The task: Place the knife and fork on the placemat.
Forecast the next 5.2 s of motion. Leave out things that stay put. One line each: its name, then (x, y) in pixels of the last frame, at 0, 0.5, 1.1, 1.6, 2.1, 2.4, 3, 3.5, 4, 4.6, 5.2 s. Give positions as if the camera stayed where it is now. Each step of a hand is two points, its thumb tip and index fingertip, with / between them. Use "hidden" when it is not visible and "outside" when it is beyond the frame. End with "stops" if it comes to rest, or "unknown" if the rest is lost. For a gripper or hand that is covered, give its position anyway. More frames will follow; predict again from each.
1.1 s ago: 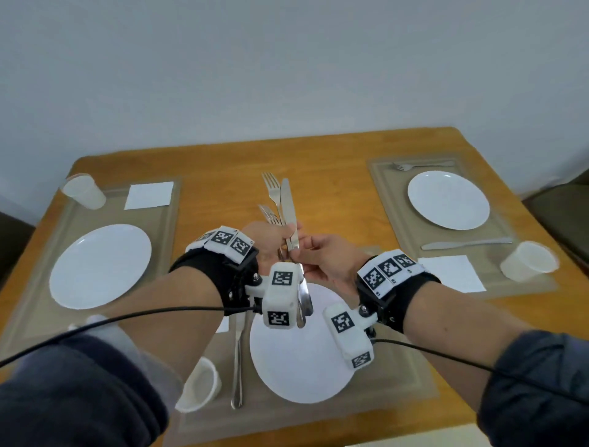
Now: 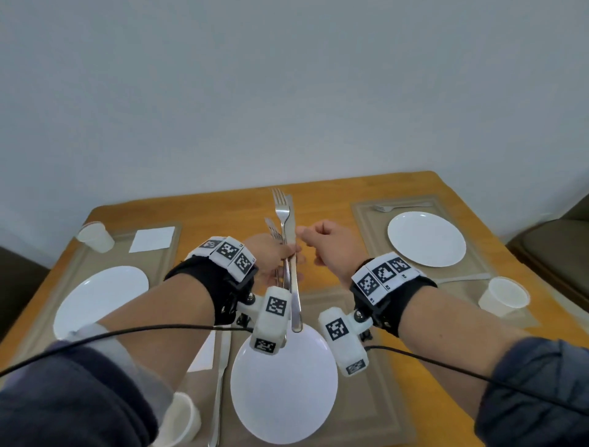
silver fork: (285, 258) (304, 247) (342, 268) (201, 279) outside outside outside stops
silver table knife: (294, 263) (292, 264) (256, 238) (169, 204) outside outside outside (17, 188) (60, 187) (100, 188) (83, 179)
silver fork: (281, 267) (269, 256) (254, 241) (159, 209) outside outside outside (7, 203) (47, 193) (66, 198) (22, 198)
left hand: (297, 246)/(300, 256) (300, 263)/(306, 266) (259, 226)/(271, 225) (160, 189)/(176, 186) outside outside outside (13, 177)/(23, 176) (58, 176)/(62, 186) (71, 203)/(78, 206) (44, 201)/(33, 211)
right hand: (296, 229)/(304, 239) (302, 230)/(305, 240) (338, 246)/(337, 254) (256, 252)/(259, 252) (97, 255)/(93, 252) (37, 260)/(34, 256) (75, 222)/(73, 220) outside (39, 194)/(46, 196) (89, 191)/(88, 187) (67, 183)/(62, 179)

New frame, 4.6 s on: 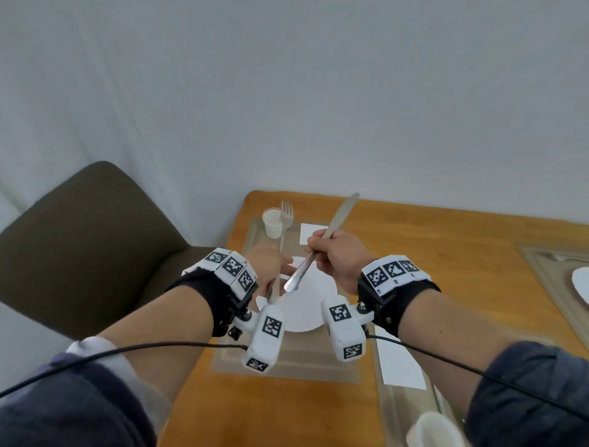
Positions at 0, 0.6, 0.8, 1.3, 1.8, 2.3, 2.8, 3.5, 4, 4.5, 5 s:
silver table knife: (322, 241) (321, 238) (304, 259) (291, 353) (291, 405) (293, 396) (277, 312) stops
silver fork: (280, 251) (240, 253) (204, 256) (159, 330) (173, 366) (179, 359) (250, 352) (301, 390) (287, 399) (294, 422) (297, 439)
left hand: (288, 259)/(293, 263) (269, 260)/(251, 272) (240, 264)/(218, 275) (213, 326)/(189, 335) (218, 360)/(193, 374) (223, 356)/(200, 366) (239, 350)/(260, 355) (264, 388)/(256, 396) (249, 411)/(244, 403) (247, 419)/(249, 404) (241, 373)/(232, 392)
right hand: (310, 246)/(313, 241) (307, 241)/(308, 238) (346, 238)/(350, 239) (373, 325)/(385, 325) (363, 376)/(376, 383) (365, 373)/(377, 376) (349, 357)/(348, 369) (356, 383)/(351, 365) (352, 386)/(352, 367) (357, 415)/(359, 394) (377, 383)/(371, 372)

